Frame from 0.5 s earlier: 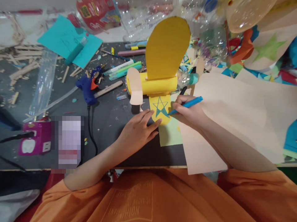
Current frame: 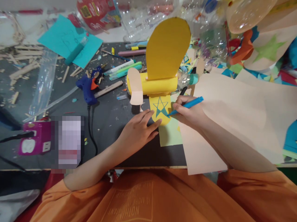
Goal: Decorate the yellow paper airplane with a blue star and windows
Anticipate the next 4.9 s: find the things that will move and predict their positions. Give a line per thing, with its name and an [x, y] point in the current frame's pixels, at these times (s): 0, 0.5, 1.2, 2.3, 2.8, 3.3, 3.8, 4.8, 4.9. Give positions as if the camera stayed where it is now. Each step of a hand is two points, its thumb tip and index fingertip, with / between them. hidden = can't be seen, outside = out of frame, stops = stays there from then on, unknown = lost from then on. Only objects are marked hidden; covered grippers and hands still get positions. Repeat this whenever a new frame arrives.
blue marker: [187, 106] [180, 103] [172, 105] [172, 104] [173, 105] stops
right hand: [168, 105]/[182, 111] [169, 101]/[166, 105] [161, 104]/[163, 106] [161, 105]/[163, 106] [161, 104]/[163, 107] [161, 104]/[164, 108] [163, 104]/[166, 107] stops

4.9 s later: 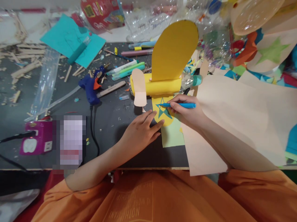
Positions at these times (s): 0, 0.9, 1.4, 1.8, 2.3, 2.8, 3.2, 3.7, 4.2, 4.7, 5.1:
blue marker: [178, 105] [179, 105] [179, 105] [181, 104] [182, 100] [181, 102] stops
right hand: [167, 104]/[170, 108] [168, 102]/[171, 108] [169, 103]/[172, 108] [169, 101]/[173, 106] [170, 98]/[173, 101] [169, 100]/[173, 104] [170, 99]/[174, 103] [171, 98]/[175, 103] [171, 99]/[175, 105] stops

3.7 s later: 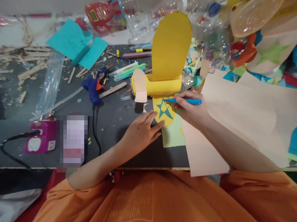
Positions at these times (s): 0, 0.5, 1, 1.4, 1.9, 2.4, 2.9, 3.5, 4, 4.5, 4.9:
blue marker: [183, 101] [184, 101] [183, 102] [184, 103] [181, 103] [184, 103] [185, 101] [181, 107] [182, 109] [182, 110] [181, 107]
right hand: [172, 98]/[175, 103] [171, 99]/[176, 105] [171, 99]/[176, 104] [172, 100]/[177, 105] [171, 101]/[173, 105] [173, 101]/[176, 106] [173, 101]/[171, 101] [168, 106]/[171, 108] [168, 108]/[171, 111] [167, 109]/[172, 113] [167, 105]/[172, 109]

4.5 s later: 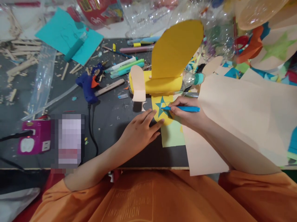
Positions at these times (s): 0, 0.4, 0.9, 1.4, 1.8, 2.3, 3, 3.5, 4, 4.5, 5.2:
right hand: [166, 108]/[172, 112] [166, 104]/[171, 108] [168, 103]/[172, 107] [169, 102]/[175, 108] [168, 104]/[174, 110] [170, 101]/[176, 108] [167, 105]/[175, 111] [167, 105]/[176, 112] [172, 101]/[175, 108] [169, 104]/[175, 111] [172, 101]/[176, 107]

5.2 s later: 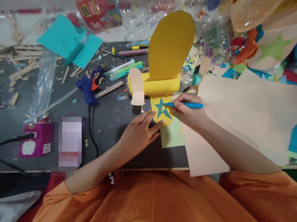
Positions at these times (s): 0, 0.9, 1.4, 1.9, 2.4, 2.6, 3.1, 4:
right hand: [171, 102]/[175, 108] [167, 107]/[174, 113] [172, 102]/[177, 109] [171, 106]/[176, 111] [173, 105]/[176, 110] [172, 107]/[175, 112] [174, 104]/[179, 110] [176, 105]/[177, 110]

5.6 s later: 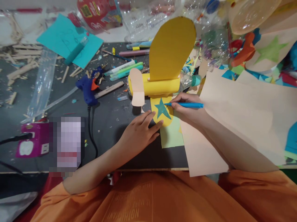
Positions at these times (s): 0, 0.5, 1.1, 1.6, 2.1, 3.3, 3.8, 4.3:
right hand: [169, 104]/[172, 107] [170, 104]/[173, 108] [172, 105]/[174, 109] [174, 106]/[178, 112] [176, 103]/[181, 110] [174, 105]/[179, 111] [175, 104]/[178, 110] [176, 102]/[181, 110]

